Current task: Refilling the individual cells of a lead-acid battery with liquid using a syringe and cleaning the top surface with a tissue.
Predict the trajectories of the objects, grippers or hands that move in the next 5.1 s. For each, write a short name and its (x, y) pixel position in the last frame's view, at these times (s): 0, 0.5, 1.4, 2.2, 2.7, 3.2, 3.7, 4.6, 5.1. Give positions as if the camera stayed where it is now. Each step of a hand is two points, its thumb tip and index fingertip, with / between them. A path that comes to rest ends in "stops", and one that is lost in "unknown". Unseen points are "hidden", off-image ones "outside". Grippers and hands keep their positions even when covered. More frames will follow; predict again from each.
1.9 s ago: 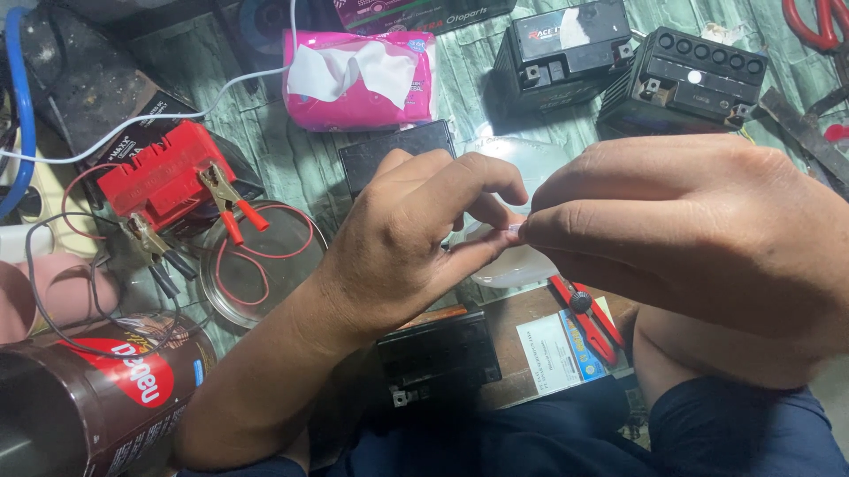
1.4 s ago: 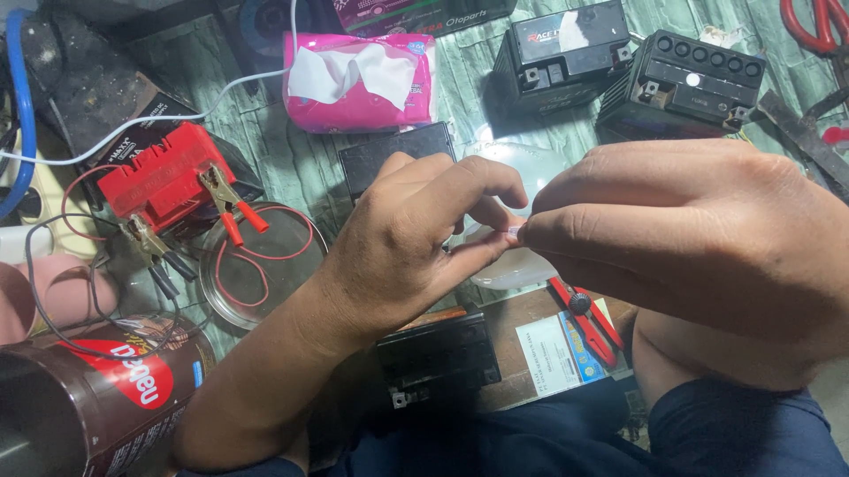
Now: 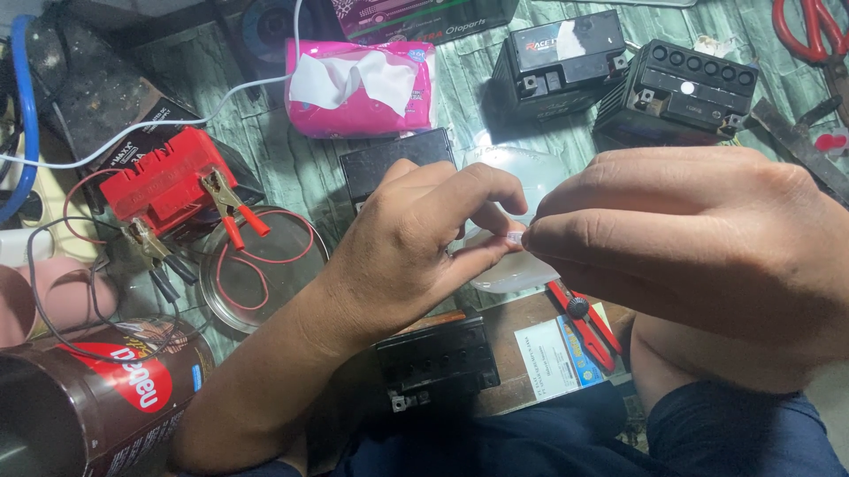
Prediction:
right hand: (566, 258)/(544, 252) (556, 260)/(543, 250) (567, 260)/(553, 246) (579, 266)/(559, 257) (578, 274)/(549, 254) (577, 283)/(552, 254) (563, 293)/(552, 257) unknown

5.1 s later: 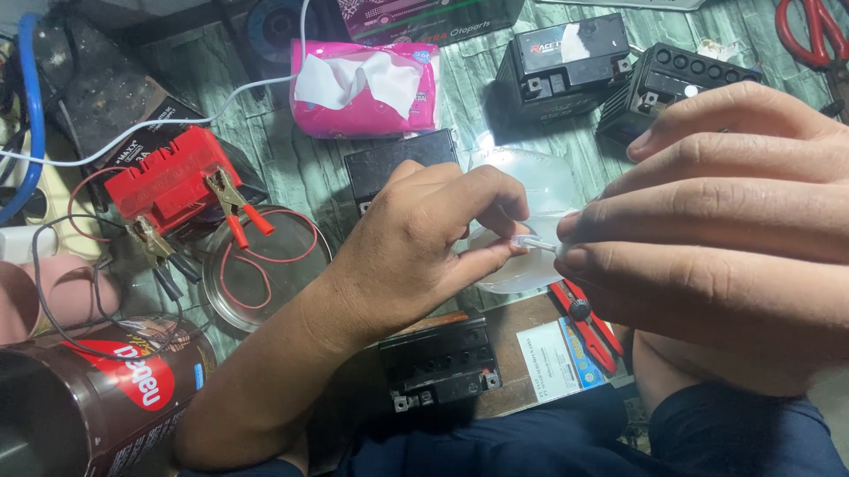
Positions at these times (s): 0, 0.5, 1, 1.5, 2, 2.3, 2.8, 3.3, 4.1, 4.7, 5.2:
thin clear syringe with white plunger: (528, 241) (534, 255) (604, 366) outside (525, 467) (521, 427) (515, 410) (507, 394) (499, 386) (498, 384) (508, 365)
left hand: (519, 249)/(516, 222) (532, 251)/(518, 249) (552, 415)/(539, 405) outside (490, 449)/(466, 444) (482, 422)/(482, 412) (470, 398)/(486, 381) (481, 405)/(483, 370) (453, 394)/(457, 381) (449, 366)/(468, 363) (449, 363)/(467, 364)

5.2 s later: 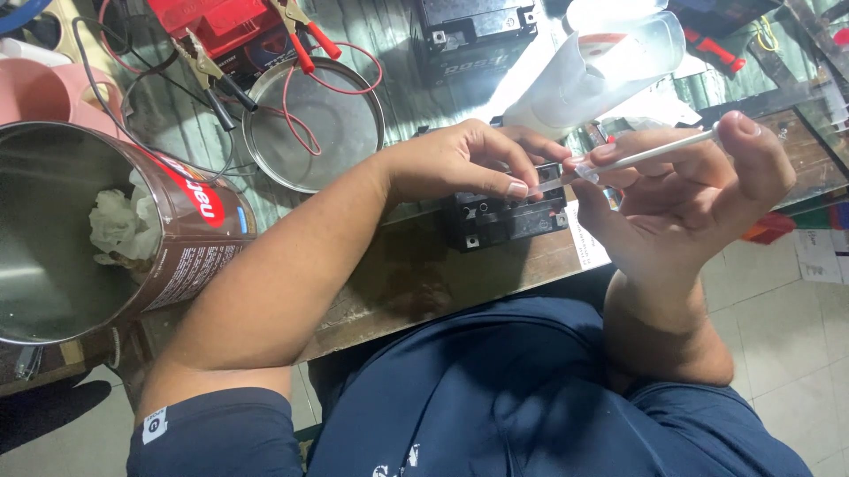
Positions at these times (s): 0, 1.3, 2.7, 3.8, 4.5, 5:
thin clear syringe with white plunger: (601, 168) (600, 169) (594, 171) (588, 174) stops
right hand: (569, 173)/(717, 133) (574, 178)/(702, 142) (570, 180)/(678, 154) (573, 177)/(670, 157) (573, 180)/(651, 158) (573, 181)/(646, 161)

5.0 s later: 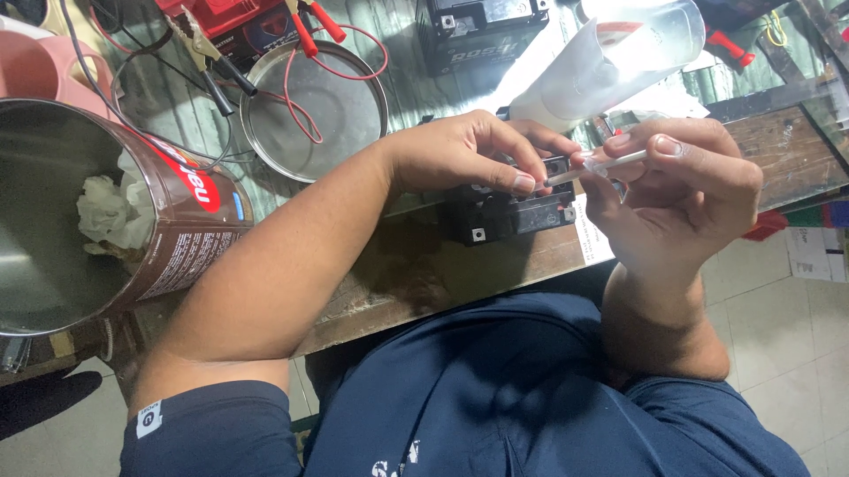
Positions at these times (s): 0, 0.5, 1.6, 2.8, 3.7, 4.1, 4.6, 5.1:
thin clear syringe with white plunger: (596, 168) (591, 169) (583, 172) (576, 175) (575, 177) (612, 174) (789, 112) outside
left hand: (529, 189)/(544, 191) (533, 189)/(547, 192) (530, 191)/(547, 190) (530, 191)/(545, 191) (533, 167)/(559, 156) (544, 126)/(534, 134) (563, 83)/(532, 116) outside
right hand: (585, 175)/(664, 155) (581, 174)/(653, 155) (580, 181)/(631, 158) (584, 178)/(613, 166) (592, 172)/(625, 159) (640, 173)/(690, 154) outside outside

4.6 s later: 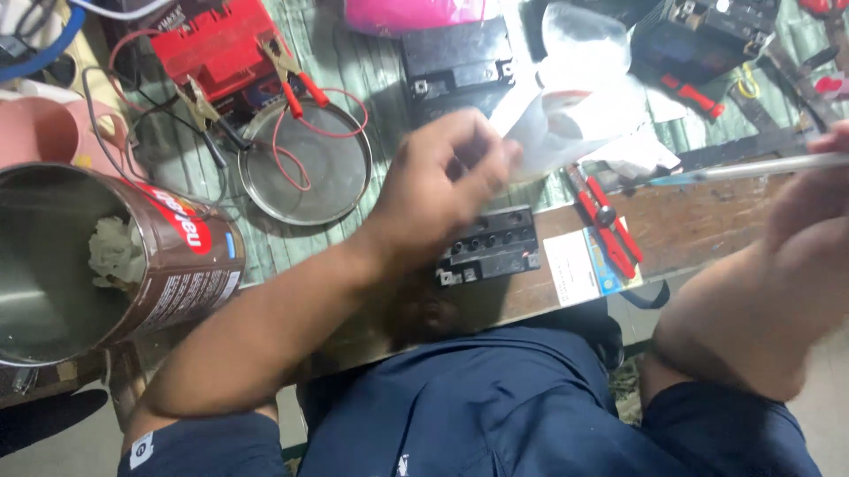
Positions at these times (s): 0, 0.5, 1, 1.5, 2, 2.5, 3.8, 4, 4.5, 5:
thin clear syringe with white plunger: (749, 168) (737, 34) (618, 63) (607, 82) stops
left hand: (512, 154)/(489, 179) (680, 47)/(634, 59) (614, 86)/(617, 26) (605, 94)/(605, 44) (593, 95)/(611, 42) (597, 105)/(614, 39) (587, 100)/(601, 59) stops
right hand: (842, 142)/(845, 157) outside (640, 76)/(644, 70) (624, 87)/(629, 96) (623, 98)/(616, 92) (622, 101)/(619, 93) (636, 86)/(626, 90) (637, 87)/(632, 90) (646, 88)/(638, 85) (647, 95)/(637, 82)

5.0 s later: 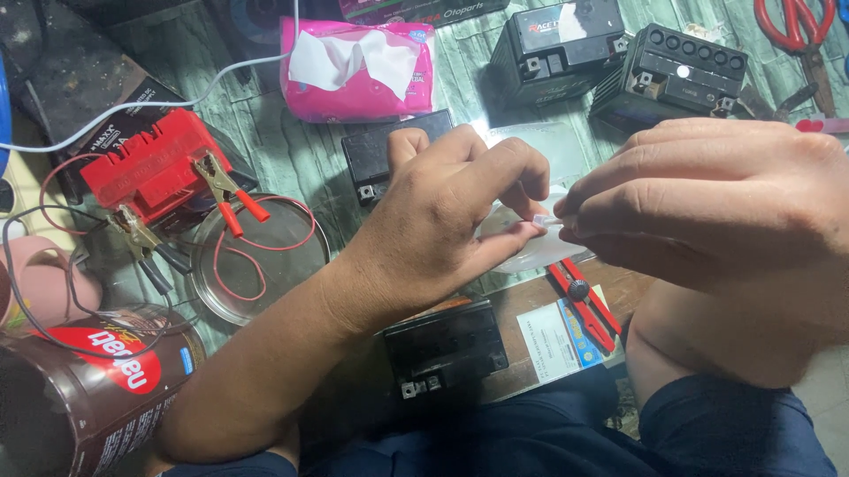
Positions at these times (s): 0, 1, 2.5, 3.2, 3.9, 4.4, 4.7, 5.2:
left hand: (533, 223)/(537, 194) (536, 215)/(557, 169) (529, 218)/(543, 190) (528, 219)/(538, 193) (530, 220)/(537, 200) stops
right hand: (582, 250)/(572, 231) (569, 227)/(571, 208) (572, 239)/(571, 214) (569, 243)/(574, 216) (577, 249)/(582, 218) (594, 255)/(586, 233) (596, 252)/(581, 232) (597, 261)/(581, 232)

